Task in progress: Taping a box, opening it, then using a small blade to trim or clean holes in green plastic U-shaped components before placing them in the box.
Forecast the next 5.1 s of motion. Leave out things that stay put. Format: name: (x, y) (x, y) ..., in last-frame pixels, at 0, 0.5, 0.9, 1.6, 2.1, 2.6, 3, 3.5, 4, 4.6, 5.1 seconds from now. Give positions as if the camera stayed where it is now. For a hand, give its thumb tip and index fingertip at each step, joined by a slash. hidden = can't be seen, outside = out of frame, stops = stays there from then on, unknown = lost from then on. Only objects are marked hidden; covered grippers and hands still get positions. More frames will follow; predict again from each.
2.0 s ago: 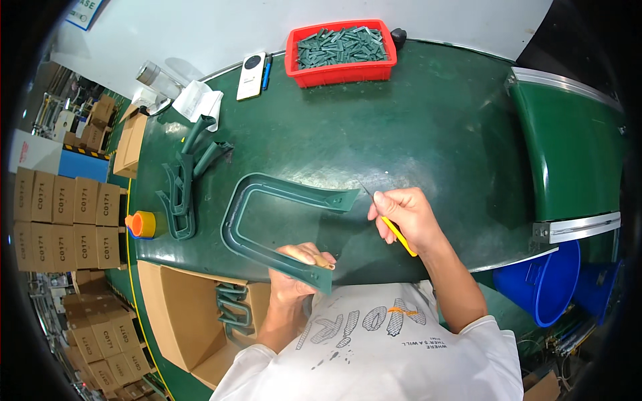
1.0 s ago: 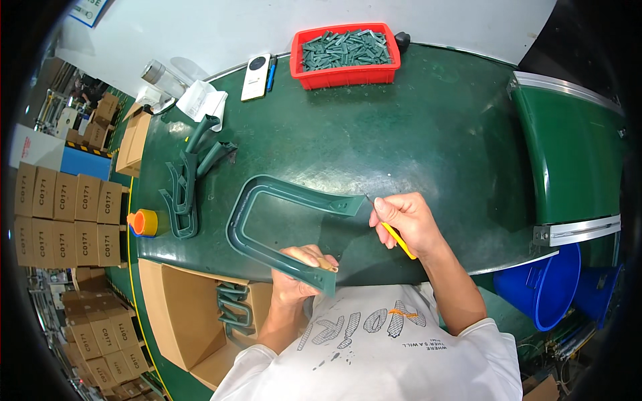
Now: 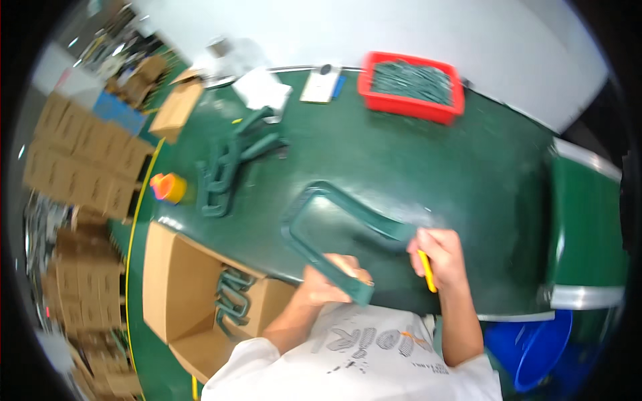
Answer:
green U-shaped plastic part: (334, 233) (333, 234) (334, 233) (335, 233) (270, 230) (365, 208) (392, 220) (411, 203) (405, 218) (441, 202) (309, 237)
yellow-handled craft knife: (424, 261) (425, 260) (426, 261) (425, 260) (437, 252) (410, 254) (415, 251) (424, 247) (427, 254) (456, 242) (363, 260)
right hand: (420, 233)/(412, 253) (421, 230)/(410, 253) (423, 230)/(412, 254) (421, 230)/(411, 254) (441, 224)/(427, 243) (382, 253)/(392, 240) (387, 251)/(390, 241) (408, 227)/(405, 227) (414, 248)/(407, 237) (444, 227)/(439, 215) (347, 266)/(340, 222)

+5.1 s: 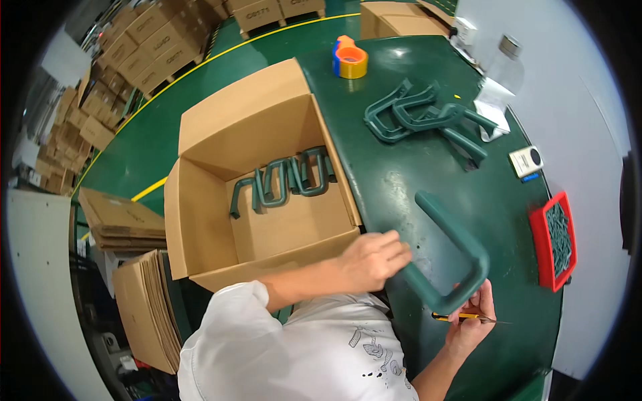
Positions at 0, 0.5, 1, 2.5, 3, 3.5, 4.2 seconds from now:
green U-shaped plastic part: (448, 256) (258, 182) (253, 221) (241, 196) stops
green U-shaped plastic part: (433, 111) (433, 111) (433, 111) (433, 111) (433, 111) (433, 111) (433, 69)
yellow-handled craft knife: (467, 317) (443, 273) (448, 270) (451, 272) (445, 273) (431, 279) (432, 316)
left hand: (394, 270)/(408, 256) (263, 210)/(258, 210) (230, 219)/(232, 219) (249, 199)/(245, 197) (258, 198)/(254, 201) (288, 132)/(286, 130) (447, 110)/(441, 103)
right hand: (465, 313)/(475, 274) (438, 265)/(440, 261) (440, 268)/(444, 264) (444, 268)/(448, 266) (439, 272)/(443, 270) (429, 282)/(432, 277) (429, 317)/(432, 314)

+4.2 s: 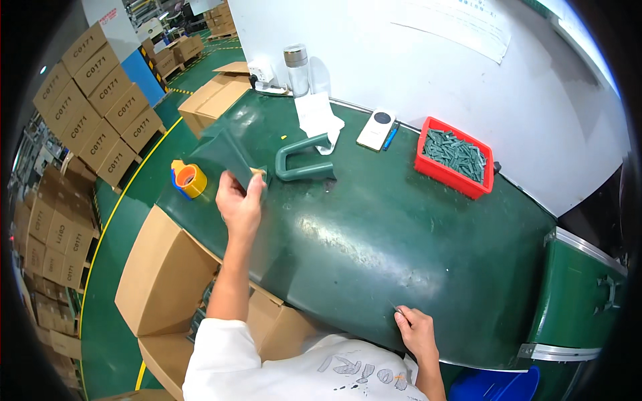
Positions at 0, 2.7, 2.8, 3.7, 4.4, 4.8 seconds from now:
green U-shaped plastic part: (227, 155) (410, 265) (408, 269) (377, 240) (390, 250) (395, 251)
yellow-handled craft knife: (399, 311) (513, 228) (440, 278) (429, 308) stops
left hand: (259, 177)/(252, 175) (390, 265)/(392, 260) (382, 270)/(388, 262) (389, 290)/(385, 277) (395, 305)/(391, 289) (394, 304)/(389, 294)
right hand: (398, 314)/(399, 309) (501, 244)/(497, 235) (432, 263)/(432, 253) (424, 309)/(424, 294) (417, 311)/(424, 307) (416, 310)/(423, 306)

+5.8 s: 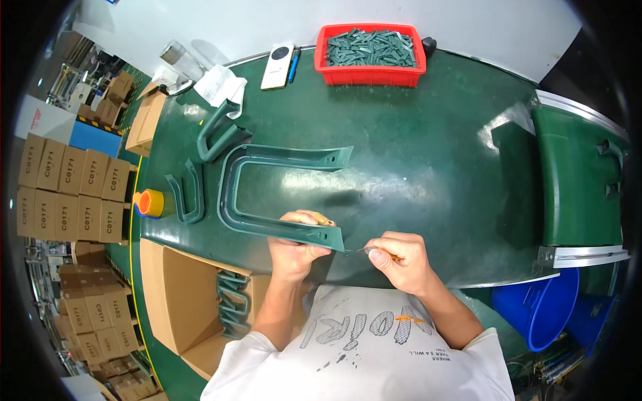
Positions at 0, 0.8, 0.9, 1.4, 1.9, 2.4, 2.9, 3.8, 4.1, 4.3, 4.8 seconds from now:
green U-shaped plastic part: (276, 192) (282, 199) (296, 212) (290, 199) (284, 189) (292, 200) (293, 201) (292, 213) (293, 213) (294, 213) (259, 197)
yellow-handled craft knife: (386, 255) (376, 238) (375, 227) (371, 257) (389, 235) (407, 211) (407, 211) (419, 226) (416, 236) (415, 235) (424, 223)
left hand: (332, 253)/(314, 222) (335, 258)/(318, 227) (350, 277)/(334, 244) (339, 263)/(325, 230) (329, 242)/(317, 213) (335, 270)/(324, 232) (339, 272)/(327, 235) (328, 289)/(321, 252) (322, 293)/(321, 255) (325, 290)/(322, 253) (291, 236)/(282, 224)
right hand: (368, 253)/(368, 250) (364, 235)/(369, 234) (364, 226)/(368, 226) (368, 248)/(372, 269) (349, 292)/(366, 292) (391, 208)/(394, 200) (391, 206)/(395, 198) (416, 192)/(403, 213) (407, 207)/(401, 233) (407, 208)/(402, 234) (420, 195)/(412, 214)

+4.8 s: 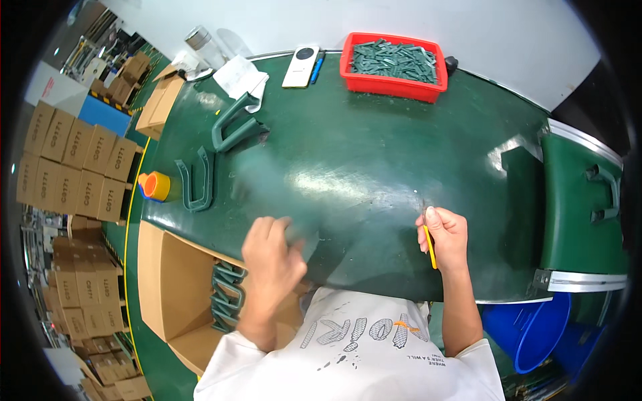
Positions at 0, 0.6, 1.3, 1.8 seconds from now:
green U-shaped plastic part: (269, 195) (211, 204) (261, 271) (279, 266)
left hand: (297, 238)/(290, 225) (236, 247)/(221, 241) (277, 266)/(274, 270) (267, 288)/(268, 284)
right hand: (428, 208)/(417, 226) (419, 204)/(412, 219) (415, 196)/(413, 212) (415, 198)/(413, 214)

